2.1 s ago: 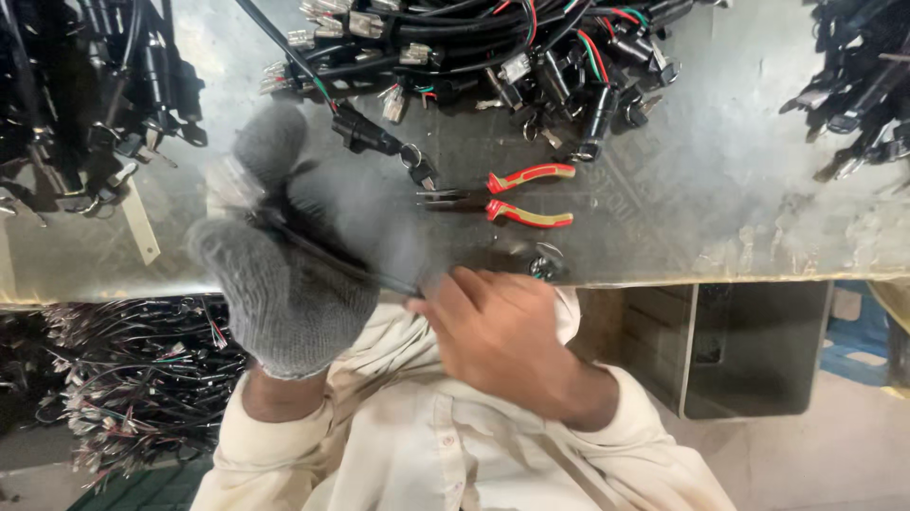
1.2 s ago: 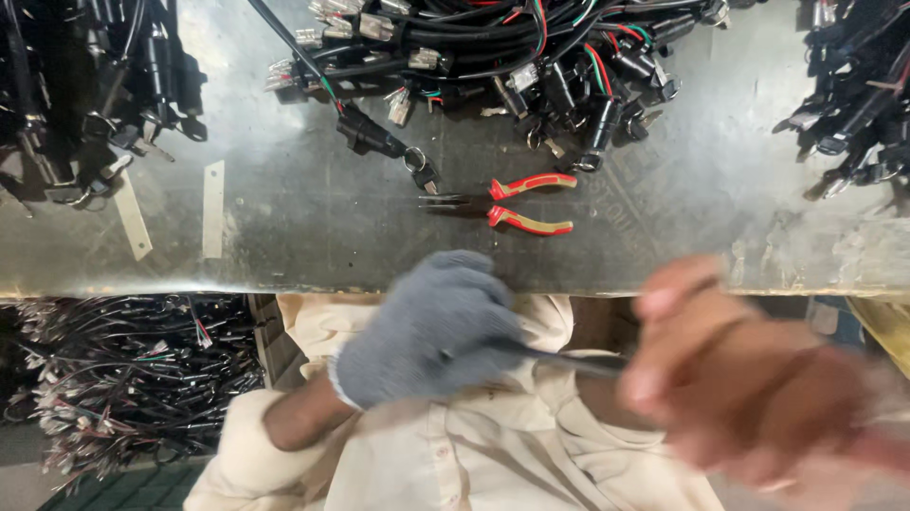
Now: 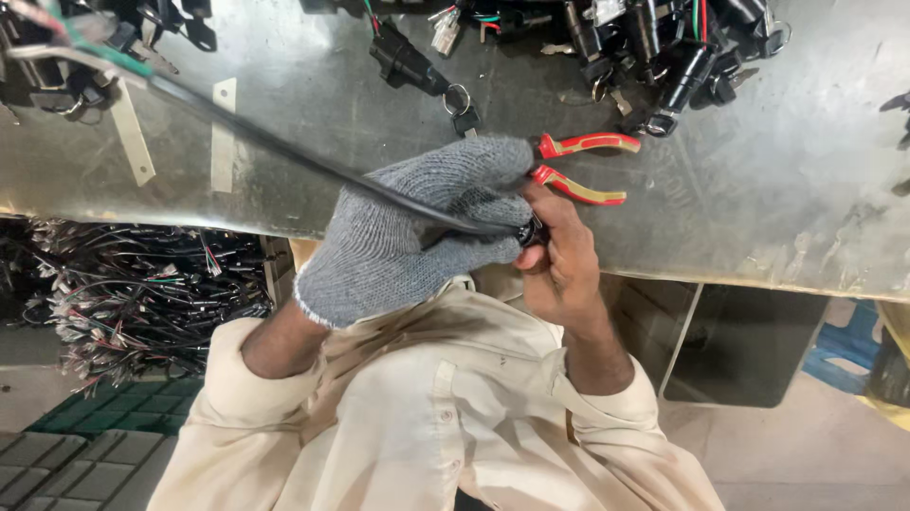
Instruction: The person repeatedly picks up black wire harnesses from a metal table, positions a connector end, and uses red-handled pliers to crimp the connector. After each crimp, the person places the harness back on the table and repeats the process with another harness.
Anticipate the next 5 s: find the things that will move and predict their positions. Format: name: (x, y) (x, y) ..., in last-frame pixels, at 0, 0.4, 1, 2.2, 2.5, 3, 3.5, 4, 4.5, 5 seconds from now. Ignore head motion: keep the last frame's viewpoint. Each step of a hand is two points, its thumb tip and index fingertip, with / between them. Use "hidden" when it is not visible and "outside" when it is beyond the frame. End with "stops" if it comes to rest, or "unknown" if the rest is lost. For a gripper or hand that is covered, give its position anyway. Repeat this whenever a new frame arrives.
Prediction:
red-handled needle-nose pliers: (545, 160) (545, 160) (545, 160) (569, 221) (540, 217) (529, 230) (537, 235) (533, 235) (542, 239) (591, 127)
black wire harness with key switch: (334, 173) (358, 149) (309, 308) (592, 140) (604, 155) (546, 147) (585, 157) (586, 152) (613, 185) hidden
black wire harness with key switch: (390, 45) (390, 45) (390, 45) (390, 45) (390, 45) (390, 45) (390, 45) (390, 45) (390, 45) (379, 26)
left hand: (505, 246)/(503, 155) (520, 237)/(534, 152) (490, 303)/(511, 266) (486, 236)/(513, 197) (476, 225)/(487, 161) (507, 266)/(478, 172) (512, 275)/(497, 184) (479, 232)/(491, 159) (484, 273)/(502, 173) unknown
right hand: (520, 244)/(526, 191) (528, 237)/(497, 220) (502, 282)/(469, 232) (535, 220)/(544, 175) (500, 202)/(535, 189) (497, 232)/(509, 192) (518, 236)/(525, 207) (502, 233)/(535, 210) (498, 209)/(524, 181) (381, 103)/(430, 27)

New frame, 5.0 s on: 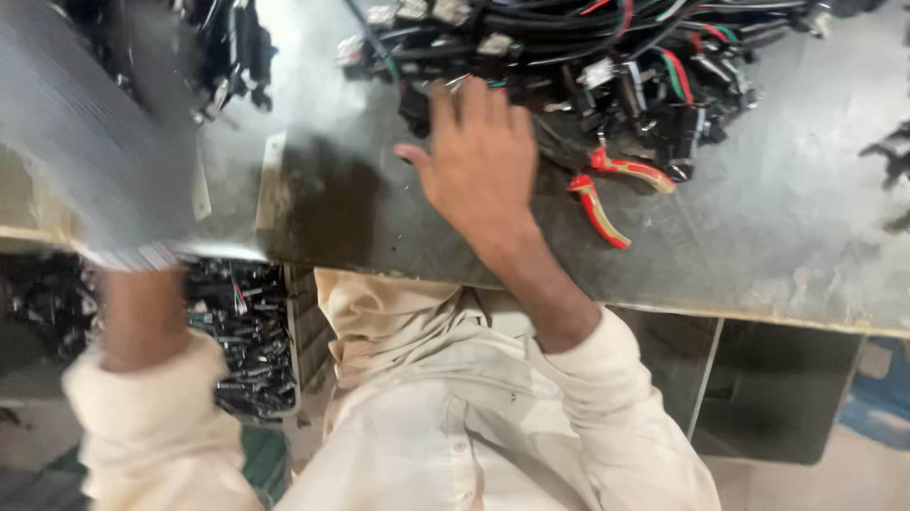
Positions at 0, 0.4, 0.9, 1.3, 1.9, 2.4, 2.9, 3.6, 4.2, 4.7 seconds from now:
black wire harness with key switch: (407, 91) (392, 166) (501, 277) (433, 291) (663, 414) (715, 318) (387, 207) (365, 243) (354, 234) (432, 153)
right hand: (405, 153)/(448, 91) (429, 260)/(457, 231) (486, 314)/(463, 328) (467, 310)/(463, 290) outside/(802, 454) outside/(866, 249) (525, 253)/(560, 205) (539, 256)/(537, 217) (528, 267)/(517, 243) (501, 264)/(477, 243)

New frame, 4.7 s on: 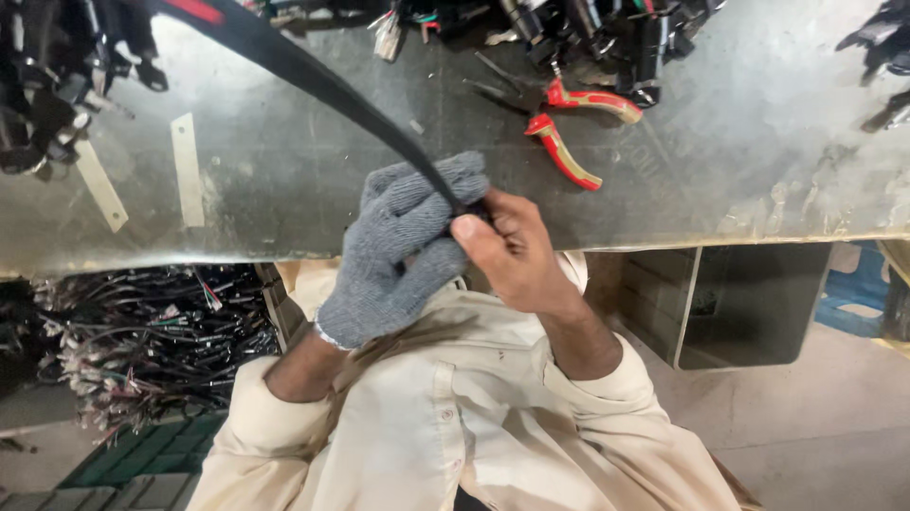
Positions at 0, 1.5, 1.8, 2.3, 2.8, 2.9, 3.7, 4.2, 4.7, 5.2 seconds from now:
red-handled needle-nose pliers: (547, 109) (601, 218) (521, 214) (517, 223) (532, 237) (524, 235) (514, 240) (521, 141) stops
black wire harness with key switch: (363, 114) (598, 135) (615, 153) (563, 136) (582, 153) (579, 146) (617, 201) (28, 134) hidden hidden
left hand: (464, 251)/(469, 188) (495, 265)/(483, 188) (506, 290)/(470, 167) (498, 266)/(460, 158) (456, 259)/(467, 187) (456, 256)/(464, 186) (488, 283)/(481, 186) (136, 140)/(9, 51) (464, 186)/(435, 99) (453, 216)/(461, 186)
right hand: (465, 227)/(438, 207) (539, 227)/(532, 184) (489, 215)/(511, 187) (502, 233)/(499, 200) (512, 232)/(528, 214) (508, 232)/(526, 212) (454, 230)/(472, 208) (510, 115)/(531, 52) unknown

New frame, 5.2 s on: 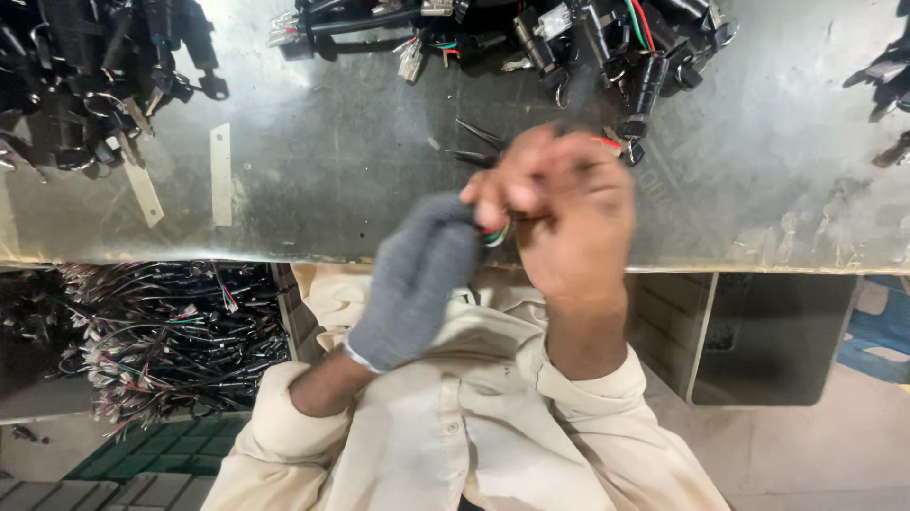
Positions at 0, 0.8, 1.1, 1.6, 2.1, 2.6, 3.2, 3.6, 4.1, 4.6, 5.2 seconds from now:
black wire harness with key switch: (533, 177) (499, 203) (574, 279) (626, 250) (671, 161) (662, 165) (694, 165) (649, 157) (349, 210) (325, 242) (344, 194)
left hand: (463, 229)/(473, 201) (491, 191)/(522, 153) (593, 290)/(585, 246) (596, 297)/(598, 241) (557, 287)/(587, 223) (531, 250)/(540, 217) (624, 242)/(666, 195) (534, 228)/(542, 256) (493, 233)/(477, 192) (506, 258)/(486, 209) (490, 261)/(493, 221)
right hand: (559, 175)/(516, 200) (544, 224)/(546, 208) outside/(876, 197) (783, 213)/(671, 248) outside outside outside/(861, 59) unknown

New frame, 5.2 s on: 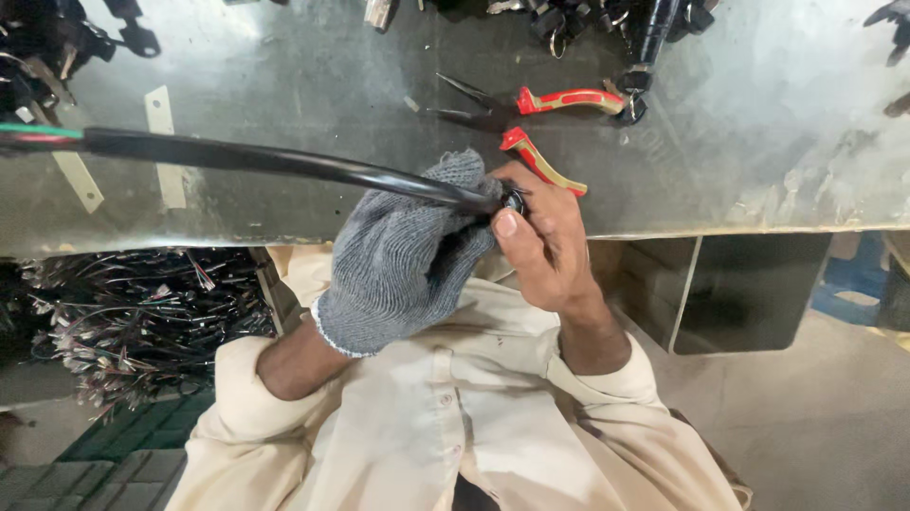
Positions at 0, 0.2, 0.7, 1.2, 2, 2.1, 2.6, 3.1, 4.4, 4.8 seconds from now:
red-handled needle-nose pliers: (519, 121) (519, 121) (519, 121) (519, 121) (601, 142) (565, 193) (515, 191) (516, 214) (524, 231) (505, 202)
black wire harness with key switch: (313, 166) (331, 107) (296, 155) (307, 202) (543, 108) (545, 121) (548, 130) (532, 128) (617, 224) (545, 114)
left hand: (480, 234)/(481, 191) (470, 234)/(458, 155) (481, 241)/(486, 163) (467, 252)/(475, 219) (452, 224)/(467, 185) (455, 229)/(477, 180) (443, 232)/(456, 139) (483, 243)/(440, 148) (484, 311)/(503, 197) (437, 232)/(442, 148)
right hand: (505, 214)/(486, 198) (494, 212)/(486, 205) (476, 210)/(447, 188) (464, 250)/(450, 196) (543, 176)/(547, 137) (504, 201)/(507, 171) (470, 171)/(511, 162) (490, 214)/(501, 176) (441, 224)/(488, 203) (486, 206)/(505, 173)

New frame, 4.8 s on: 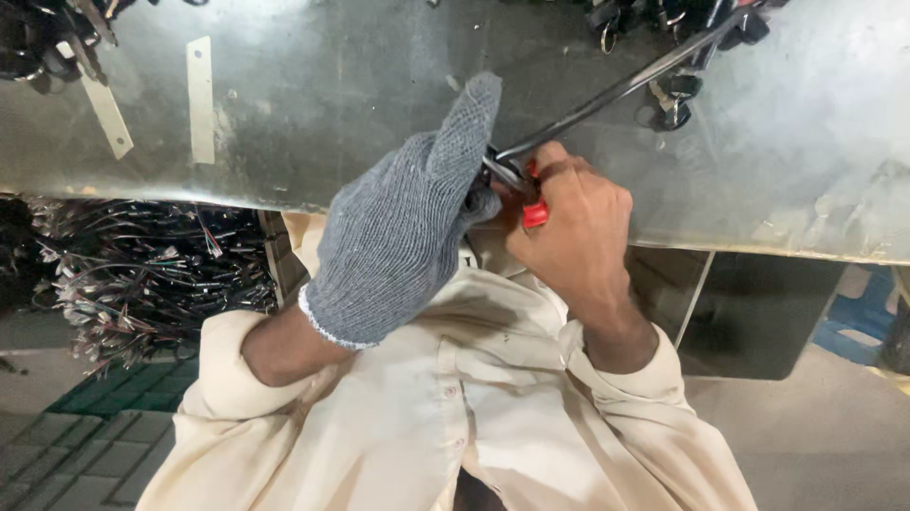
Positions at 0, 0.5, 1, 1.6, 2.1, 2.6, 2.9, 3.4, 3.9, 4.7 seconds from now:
red-handled needle-nose pliers: (530, 196) (554, 125) stops
black wire harness with key switch: (590, 106) outside hidden hidden hidden hidden hidden hidden hidden hidden
black wire harness with key switch: hidden hidden hidden (621, 221) (437, 205) (646, 407) (644, 333) (345, 134) (322, 147) (461, 92)
left hand: (462, 216)/(482, 130) (43, 36)/(25, 35) (413, 144)/outside (500, 169)/(513, 132) (454, 226)/(462, 186) (615, 389)/(641, 354) (606, 356)/(630, 319) (493, 181)/(486, 132) (517, 219)/(476, 108) (497, 220)/(521, 160)

